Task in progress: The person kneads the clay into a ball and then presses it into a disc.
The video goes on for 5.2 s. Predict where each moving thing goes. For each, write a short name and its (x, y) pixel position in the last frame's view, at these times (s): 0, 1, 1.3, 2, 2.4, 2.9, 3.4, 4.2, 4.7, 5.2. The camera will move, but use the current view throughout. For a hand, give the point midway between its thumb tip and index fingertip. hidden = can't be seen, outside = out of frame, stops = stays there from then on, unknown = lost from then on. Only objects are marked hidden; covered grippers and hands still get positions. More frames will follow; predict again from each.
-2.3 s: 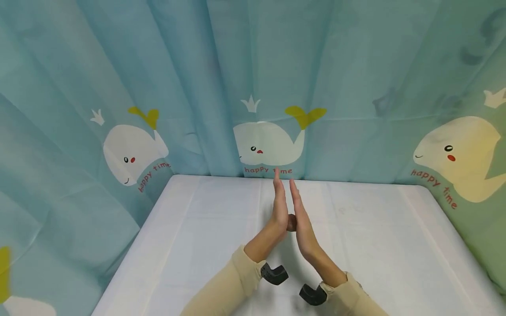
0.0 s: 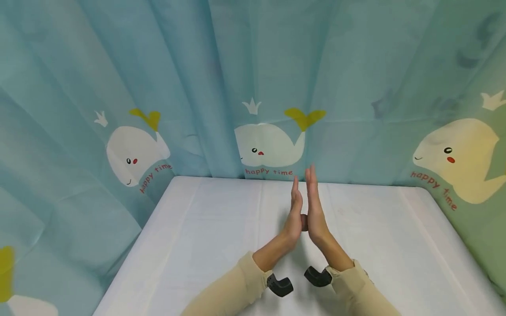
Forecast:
small brown clay ball: (304, 223) (304, 219) (300, 222) (300, 221) (303, 218) (301, 216) (300, 217) (299, 217) (303, 221) (294, 221)
left hand: (293, 182) (292, 176) (292, 179) (290, 178) (291, 177) (290, 175) (290, 179) (286, 173) (293, 184) (286, 179)
right hand: (311, 176) (312, 180) (310, 181) (308, 180) (311, 179) (309, 175) (309, 174) (307, 179) (312, 177) (303, 182)

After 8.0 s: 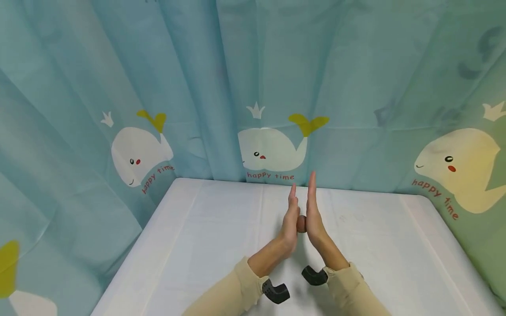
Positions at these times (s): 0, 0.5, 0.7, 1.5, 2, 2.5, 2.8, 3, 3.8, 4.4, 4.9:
small brown clay ball: (301, 224) (300, 226) (299, 225) (293, 228) (290, 228) (291, 228) (299, 227) (293, 227) (299, 227) stops
left hand: (292, 188) (292, 189) (290, 186) (289, 185) (288, 185) (287, 186) (289, 187) (285, 180) (290, 189) stops
right hand: (312, 182) (312, 184) (310, 187) (304, 191) (303, 191) (301, 190) (309, 185) (305, 192) (311, 184) stops

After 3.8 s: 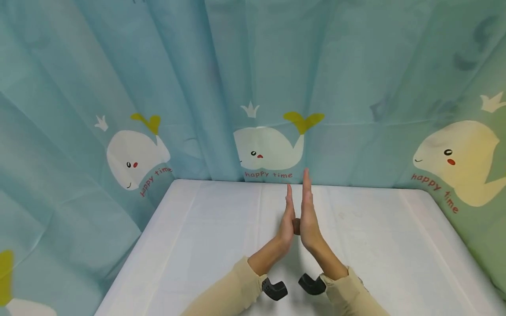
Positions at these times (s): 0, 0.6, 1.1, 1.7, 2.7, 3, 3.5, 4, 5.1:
left hand: (287, 188) (289, 184) (291, 187) (290, 186) (285, 174) (294, 183) (288, 178) (284, 173) (290, 177)
right hand: (307, 183) (309, 187) (310, 185) (306, 186) (307, 192) (318, 180) (305, 186) (299, 190) (308, 181)

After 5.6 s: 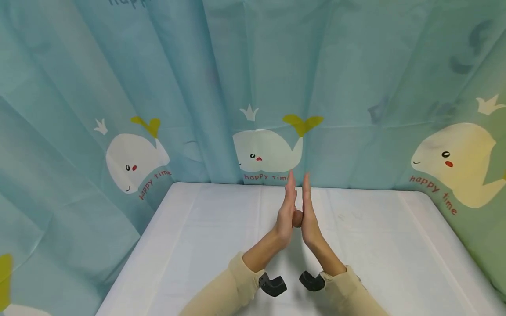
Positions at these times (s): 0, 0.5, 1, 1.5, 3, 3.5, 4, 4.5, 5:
small brown clay ball: (297, 219) (299, 219) (297, 225) (286, 225) (296, 222) (292, 223) (289, 225) (296, 225) (303, 224)
left hand: (288, 177) (290, 182) (288, 189) (278, 177) (288, 183) (286, 181) (283, 180) (289, 181) (294, 184)
right hand: (306, 183) (307, 179) (305, 180) (294, 195) (306, 182) (301, 189) (297, 194) (304, 189) (311, 185)

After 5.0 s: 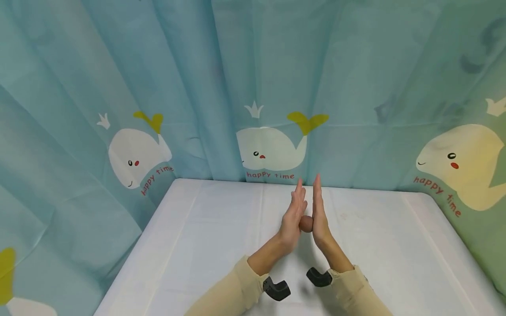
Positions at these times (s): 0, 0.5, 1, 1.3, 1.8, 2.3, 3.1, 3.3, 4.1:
right hand: (316, 185) (318, 183) (315, 184) (315, 187) (317, 183) (311, 190) (304, 184) (308, 186) (309, 196)

